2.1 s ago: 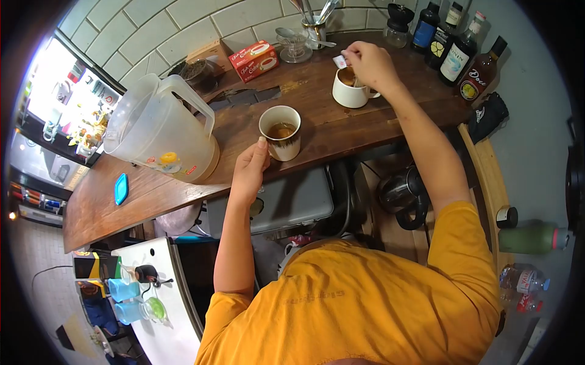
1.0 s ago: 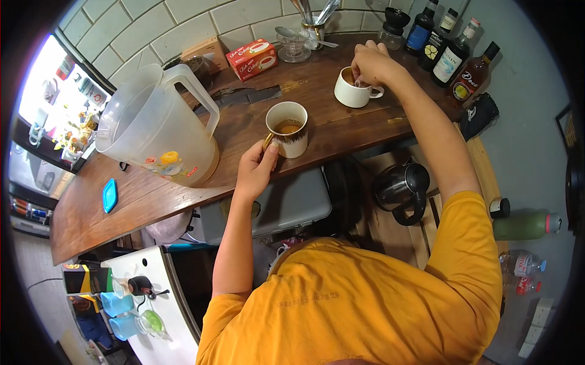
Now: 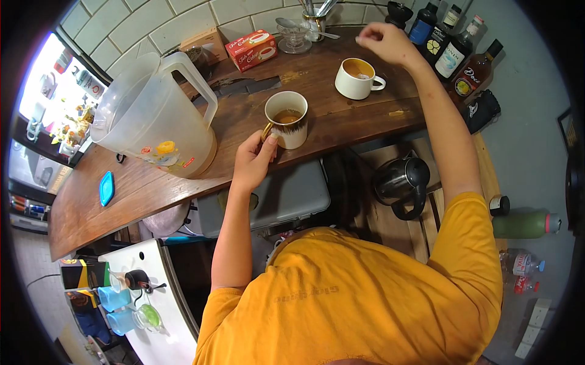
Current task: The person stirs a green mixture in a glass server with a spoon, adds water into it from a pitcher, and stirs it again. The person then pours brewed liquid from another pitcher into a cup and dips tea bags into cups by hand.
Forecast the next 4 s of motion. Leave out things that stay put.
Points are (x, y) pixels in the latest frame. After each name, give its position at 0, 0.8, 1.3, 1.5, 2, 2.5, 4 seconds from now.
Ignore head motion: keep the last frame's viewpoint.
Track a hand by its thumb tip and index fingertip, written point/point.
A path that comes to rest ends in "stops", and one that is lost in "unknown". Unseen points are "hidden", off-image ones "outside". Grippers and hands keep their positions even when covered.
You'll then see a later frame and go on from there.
tea bag with string and tag: (362, 73) (359, 69) (355, 57) (355, 39) (337, 33) (282, 105) (279, 115)
right hand: (360, 40)/(363, 40) (365, 61)/(370, 60) (363, 35)/(363, 39) (364, 21)/(363, 25) (347, 5)/(351, 14) (291, 78)/(297, 81) (283, 77)/(279, 87)

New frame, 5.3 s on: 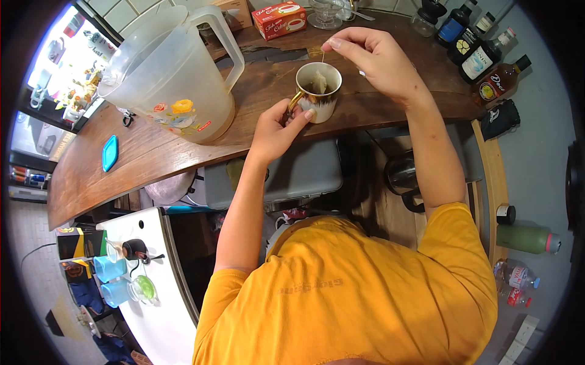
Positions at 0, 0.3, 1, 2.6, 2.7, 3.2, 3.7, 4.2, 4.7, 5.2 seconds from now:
tea bag with string and tag: (319, 83) (323, 85) (312, 84) (319, 89) (321, 82) (321, 85) (320, 83) (319, 90) (320, 87) (322, 62)
right hand: (337, 38)/(327, 43) (333, 44)/(322, 48) (330, 48)/(321, 52) (331, 57)/(323, 59) (336, 46)/(327, 48) (338, 43)/(327, 45) (335, 48)/(324, 50) (329, 59)/(321, 61) (330, 53)/(321, 56) (338, 0)/(325, 8)

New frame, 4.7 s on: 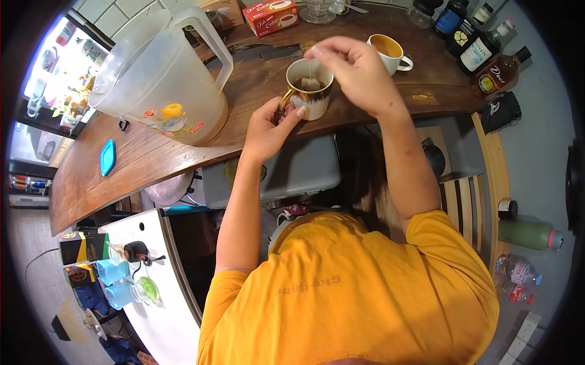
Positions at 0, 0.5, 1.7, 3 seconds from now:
tea bag with string and tag: (310, 84) (308, 59) (314, 68) (383, 47)
right hand: (319, 49)/(310, 52) outside/(309, 2) (324, 11)/(314, 18) (402, 33)/(399, 34)

